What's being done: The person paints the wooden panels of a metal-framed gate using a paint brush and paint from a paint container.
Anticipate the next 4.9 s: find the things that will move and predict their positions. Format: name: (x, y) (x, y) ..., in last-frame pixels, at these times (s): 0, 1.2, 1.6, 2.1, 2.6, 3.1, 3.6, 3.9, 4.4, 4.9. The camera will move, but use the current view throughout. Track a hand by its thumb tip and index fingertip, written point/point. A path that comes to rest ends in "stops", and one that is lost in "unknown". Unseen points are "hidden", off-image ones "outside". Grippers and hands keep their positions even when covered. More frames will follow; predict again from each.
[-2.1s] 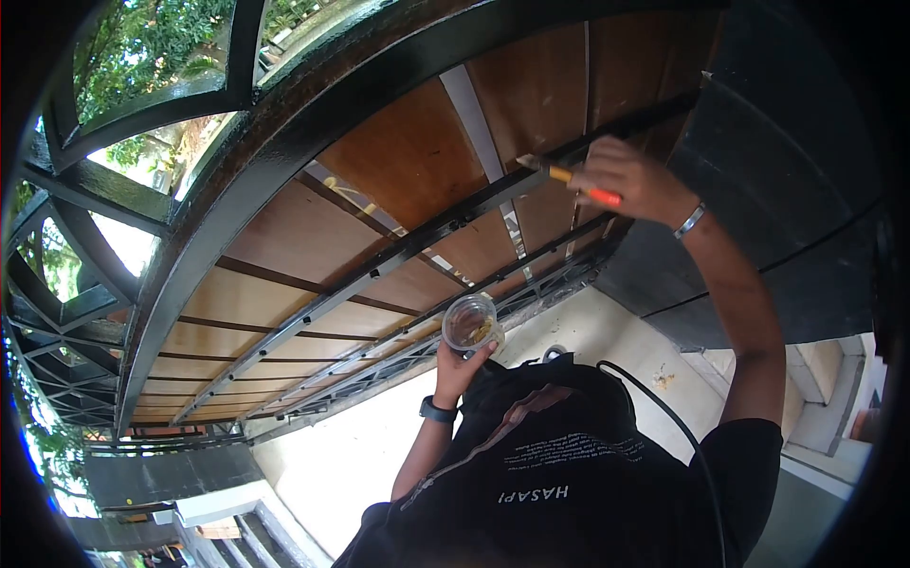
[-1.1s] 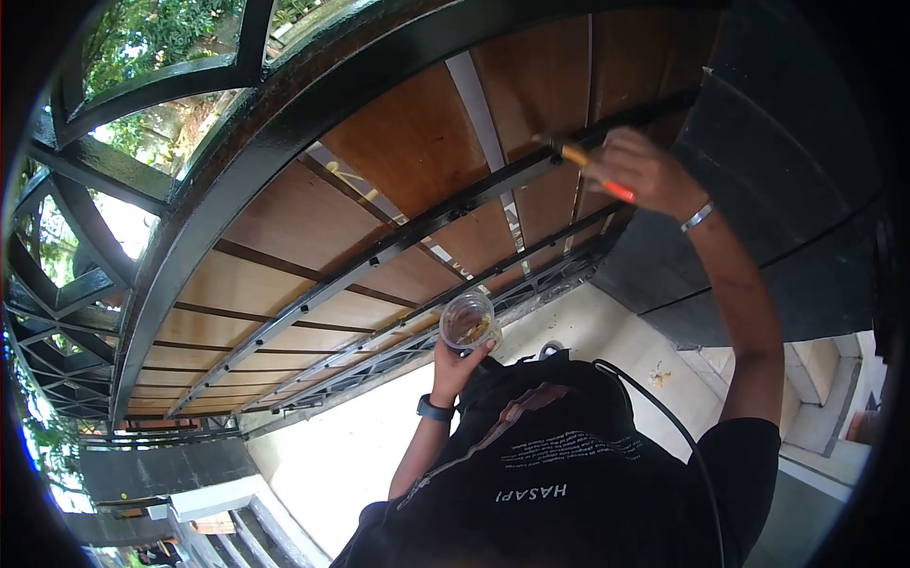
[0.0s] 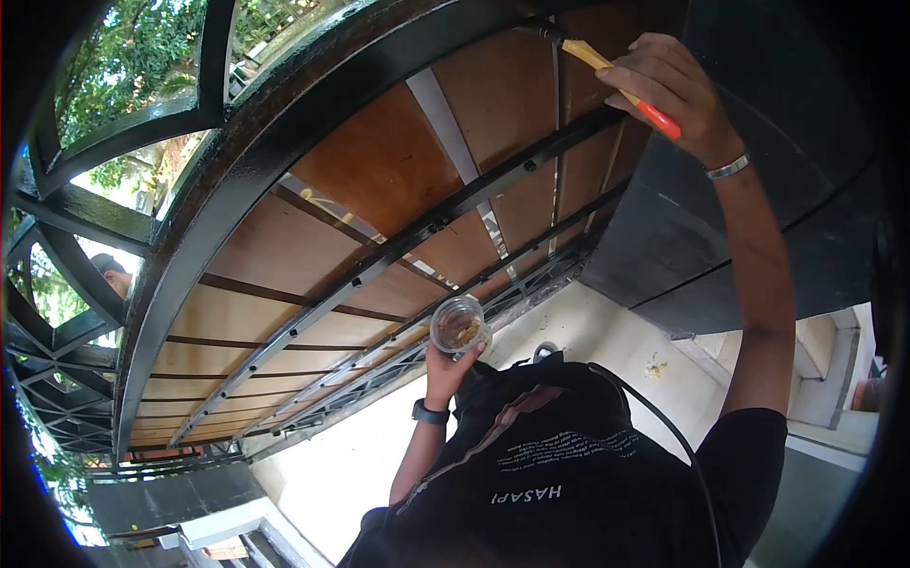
paint brush with yellow and orange handle: (600, 65) (516, 116) (617, 79) (553, 111) (528, 149) (605, 73) (534, 204) (573, 352) (526, 487) (546, 506)
clear plastic paint cup: (458, 327) (450, 346) (449, 344) (448, 341) (446, 344) (443, 341) (450, 352) (474, 365) (500, 444) (543, 475)
left hand: (482, 347)/(458, 315) (474, 363)/(447, 332) unknown
right hand: (609, 106)/(598, 77) (528, 152)/(526, 129) (619, 94)/(622, 81) (561, 135)/(568, 120) (528, 176)/(536, 157) (609, 96)/(616, 81) (546, 235)/(544, 218) (612, 347)/(601, 332) (556, 499)/(537, 501) (572, 517)/(555, 518)

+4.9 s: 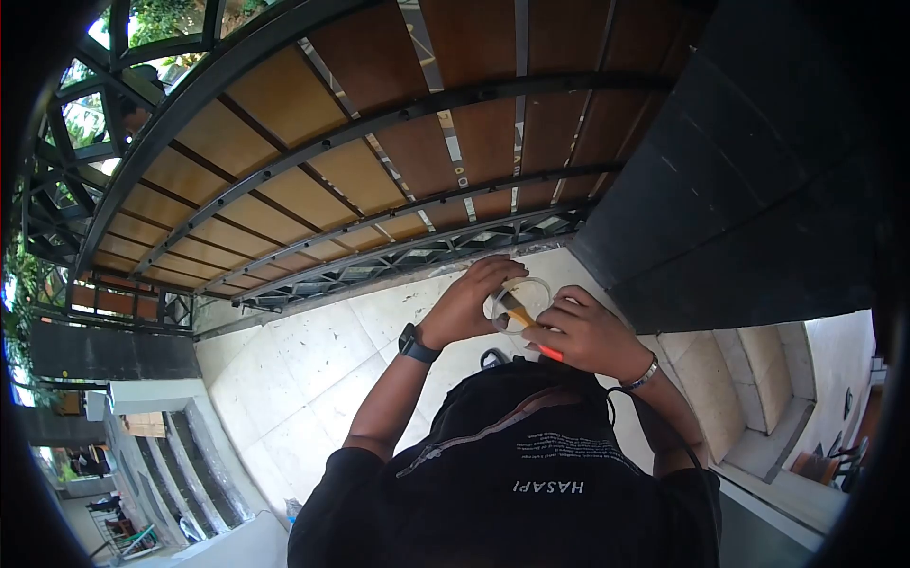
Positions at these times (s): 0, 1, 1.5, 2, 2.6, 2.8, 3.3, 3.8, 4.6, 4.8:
paint brush with yellow and orange handle: (523, 319) (670, 261) (679, 245) (656, 210) (625, 70) (628, 47) (616, 79) (608, 60) (581, 73) (619, 41)
clear plastic paint cup: (520, 304) (624, 258) (639, 249) (610, 202) (532, 133) (523, 140) (514, 152) (514, 153) (503, 155) (503, 158)
left hand: (505, 320)/(523, 271) (635, 288)/(614, 237) (652, 276)/(626, 231) (626, 226)/(598, 187) (538, 157)/(529, 119) (526, 163)/(522, 127) (519, 174)/(518, 140) (520, 174)/(520, 141) (510, 178)/(509, 147) (509, 180)/(508, 148)
right hand: (545, 346)/(530, 335) (696, 260)/(684, 258) (706, 240)/(694, 238) (687, 212)/(671, 208) (656, 97)/(645, 84) (656, 76)/(645, 64) (635, 97)/(626, 94) (628, 80)/(621, 75) (580, 95)/(586, 76) (612, 66)/(619, 47)

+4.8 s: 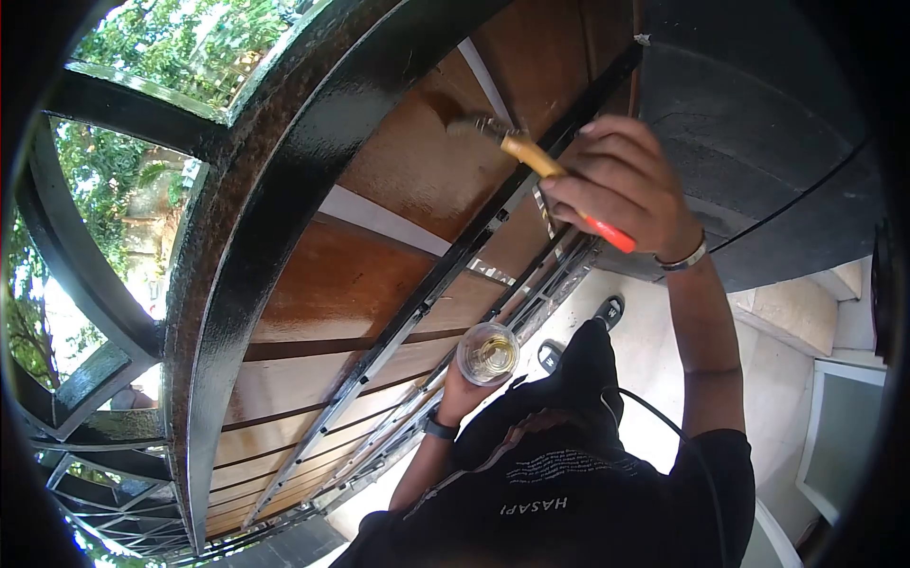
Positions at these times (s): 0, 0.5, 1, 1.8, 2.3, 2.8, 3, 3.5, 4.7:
paint brush with yellow and orange handle: (535, 159) (562, 178) (557, 109) (567, 64) (571, 121) (567, 51) (565, 85) (562, 110) (574, 194)
clear plastic paint cup: (488, 355) (497, 357) (498, 351) (529, 320) (555, 311) (579, 311) (578, 314) (569, 317) (498, 359)
left hand: (509, 380)/(485, 335) (517, 380)/(498, 336) (519, 375)/(498, 329) (555, 344)/(527, 299) (585, 331)/(544, 288) (610, 324)/(564, 291) (608, 326)/(563, 294) (598, 332)/(552, 297) (517, 386)/(492, 335)
right hand: (551, 221)/(545, 191) (571, 197)/(577, 183) (586, 138)/(579, 117) (593, 96)/(589, 71) (587, 147)/(580, 125) (581, 95)/(576, 50) (594, 136)/(594, 86) (592, 171)/(582, 120) (591, 221)/(592, 212)

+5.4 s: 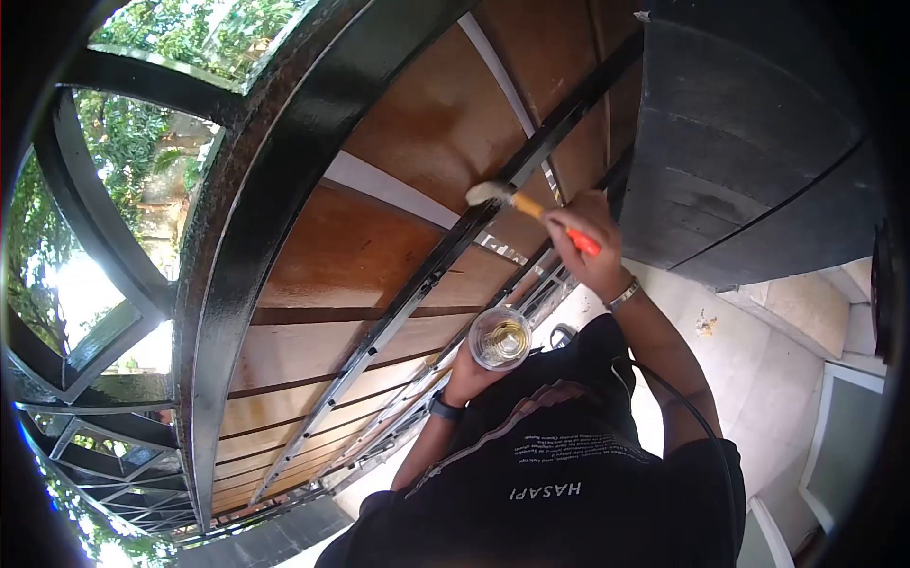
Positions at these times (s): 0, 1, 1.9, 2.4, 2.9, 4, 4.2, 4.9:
paint brush with yellow and orange handle: (529, 209) (538, 161) (512, 131) (545, 198) (536, 75) (379, 244) (388, 241) (351, 271)
clear plastic paint cup: (500, 339) (497, 343) (489, 341) (478, 343) (473, 343) (465, 349) (467, 351) (470, 368)
left hand: (517, 366)/(497, 317) (513, 371)/(491, 322) (506, 369)/(481, 320) (496, 368)/(472, 323) (491, 368)/(464, 322) (484, 375)/(456, 329) (484, 376)/(459, 330) (488, 394)/(465, 349)
right hand: (546, 231)/(548, 220) (567, 176)/(560, 168) (560, 180)/(530, 171) (590, 224)/(560, 215) (577, 133)/(551, 107) (420, 278)/(393, 275) (424, 262)/(399, 263) (388, 289)/(354, 294)

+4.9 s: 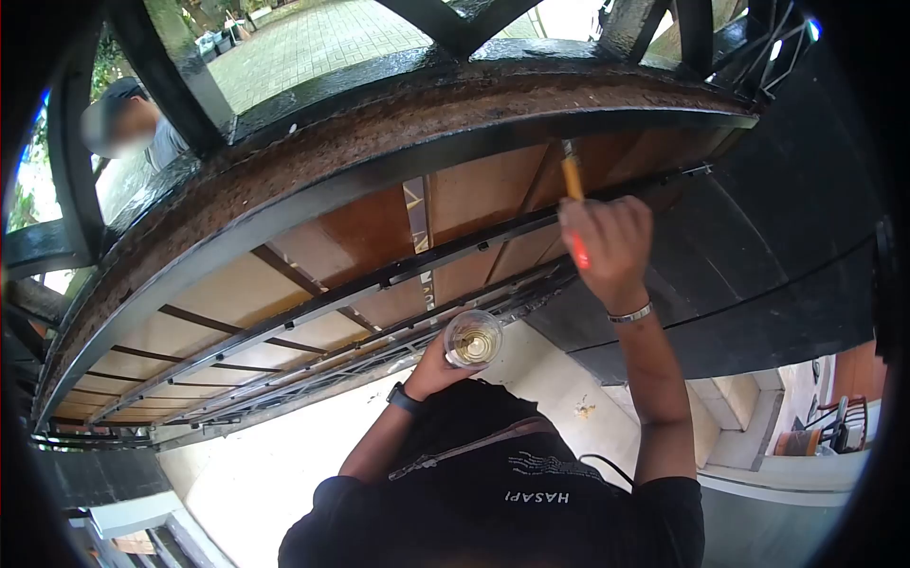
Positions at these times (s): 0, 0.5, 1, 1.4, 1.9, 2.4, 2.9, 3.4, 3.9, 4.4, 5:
paint brush with yellow and orange handle: (573, 187) (582, 291) (546, 262) (539, 250) (573, 198) (532, 231) (579, 188) (534, 239) (602, 195) (548, 213) (586, 417)
clear plastic paint cup: (472, 339) (464, 396) (420, 360) (420, 358) (419, 348) (431, 347) (427, 352) (423, 357) (425, 367) (424, 384) (465, 430)
left hand: (481, 368)/(473, 321) (466, 425)/(468, 376) (420, 394)/(427, 345) (422, 386)/(432, 339) (424, 377)/(433, 332) (436, 377)/(446, 333) unknown
right hand: (578, 216)/(580, 201) (577, 327)/(579, 304) (555, 294)/(558, 277) (528, 270)/(539, 260) (556, 214)/(569, 208) (522, 243)/(531, 237) (565, 201)/(574, 193) (531, 253)/(536, 244) (586, 218)/(596, 209) (544, 226)/(549, 216) (614, 426)/(607, 413)

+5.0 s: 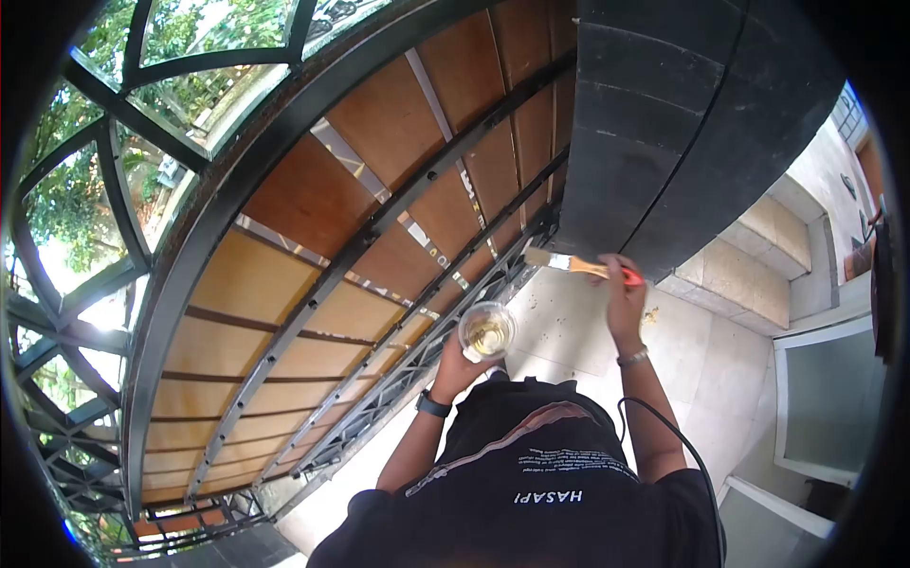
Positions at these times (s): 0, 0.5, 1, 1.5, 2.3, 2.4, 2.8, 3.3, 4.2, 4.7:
paint brush with yellow and orange handle: (582, 266) (599, 372) (573, 396) (610, 377) (578, 300) (567, 263) (549, 121) (563, 62) (549, 46) (556, 70)
clear plastic paint cup: (486, 332) (545, 346) (557, 378) (558, 362) (507, 313) (492, 302) (452, 258) (462, 224) (510, 212) (522, 211)
left hand: (501, 357)/(482, 315) (544, 363)/(536, 319) (547, 386)/(561, 346) (554, 383)/(554, 337) (522, 338)/(505, 294) (505, 326)/(490, 283) (463, 281)/(451, 242) (475, 242)/(467, 209) (529, 228)/(503, 202) (541, 226)/(515, 200)
right hand: (611, 261)/(602, 255) (610, 387)/(612, 374) (579, 416)/(576, 403) (640, 376)/(628, 371) (616, 297)/(594, 296) (607, 264)/(585, 261) (592, 132)/(569, 125) (594, 74)/(583, 70) (556, 73)/(556, 52) (572, 87)/(561, 74)

